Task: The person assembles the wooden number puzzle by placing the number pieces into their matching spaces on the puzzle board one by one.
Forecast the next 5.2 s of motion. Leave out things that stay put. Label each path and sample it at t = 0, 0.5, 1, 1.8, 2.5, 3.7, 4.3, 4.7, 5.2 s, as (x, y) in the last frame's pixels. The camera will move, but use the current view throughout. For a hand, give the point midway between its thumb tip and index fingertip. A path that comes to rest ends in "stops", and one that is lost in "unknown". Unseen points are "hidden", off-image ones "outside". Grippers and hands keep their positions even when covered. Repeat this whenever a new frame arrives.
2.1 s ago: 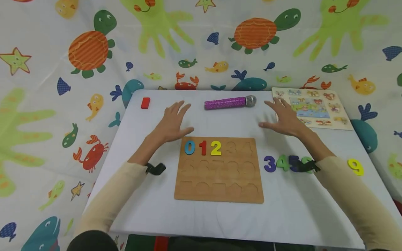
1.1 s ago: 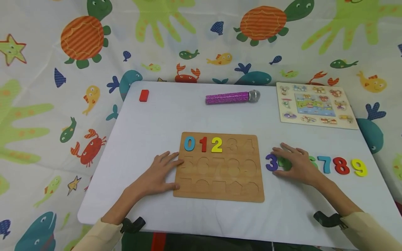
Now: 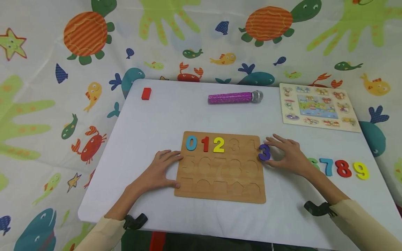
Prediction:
purple number 3 piece: (264, 153) (238, 147) (234, 146) stops
green number 4 piece: (287, 162) (287, 162) (287, 162) hidden hidden (286, 163) (271, 151) (256, 146) (251, 147)
right hand: (262, 154) (234, 149) (231, 147) (232, 146) (234, 145) (286, 163) (272, 151) (256, 147) (251, 148)

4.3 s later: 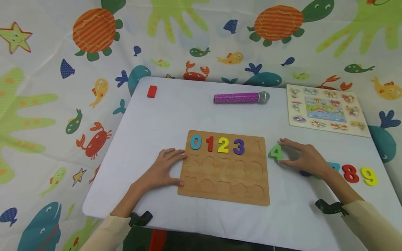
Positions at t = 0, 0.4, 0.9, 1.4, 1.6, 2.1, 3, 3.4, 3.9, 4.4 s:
green number 4 piece: (276, 153) (261, 148) (256, 148) stops
purple number 5 piece: (305, 173) (305, 173) (305, 173) (305, 173) (305, 173) (305, 173) (305, 173) (307, 167) (292, 156) (244, 152)
right hand: (277, 153) (261, 148) (256, 149) unknown

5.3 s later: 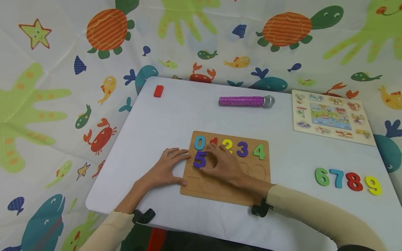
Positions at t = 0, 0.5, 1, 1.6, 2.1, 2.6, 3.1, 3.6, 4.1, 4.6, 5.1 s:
green number 6 piece: (322, 177) (322, 177) (322, 177) (322, 177) (322, 177) (322, 177) (322, 177) (323, 177) (317, 172) (293, 162) (255, 153)
right hand: (198, 161) (195, 164) (195, 164) (195, 164) (216, 155) (300, 162) (323, 176) (323, 176) (318, 171) (292, 162) (253, 154)

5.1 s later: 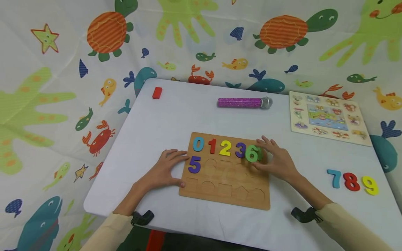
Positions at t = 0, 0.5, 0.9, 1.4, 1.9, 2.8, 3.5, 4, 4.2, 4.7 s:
green number 6 piece: (252, 153) (220, 160) (211, 166) stops
right hand: (251, 155) (219, 162) (209, 166) (209, 168) (209, 167) (209, 167) (308, 155) (337, 178) stops

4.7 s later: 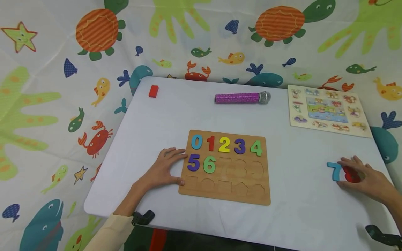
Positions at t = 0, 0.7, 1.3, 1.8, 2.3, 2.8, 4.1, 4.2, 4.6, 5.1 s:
light blue number 7 piece: (335, 171) (332, 167) (295, 153) (251, 154) (229, 163) (226, 164) stops
right hand: (336, 172) (334, 168) (296, 154) (251, 157) (228, 165) (225, 166) (225, 167) (225, 167) (225, 166) (286, 154)

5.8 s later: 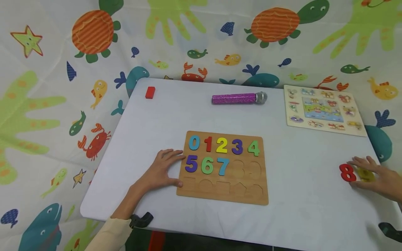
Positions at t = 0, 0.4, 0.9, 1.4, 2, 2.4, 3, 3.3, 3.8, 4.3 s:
red number 8 piece: (347, 173) (347, 172) (346, 169) (335, 161) (282, 153) (254, 157) (239, 165) (237, 167) stops
right hand: (349, 174) (348, 173) (349, 169) (338, 158) (283, 153) (255, 159) (238, 166) stops

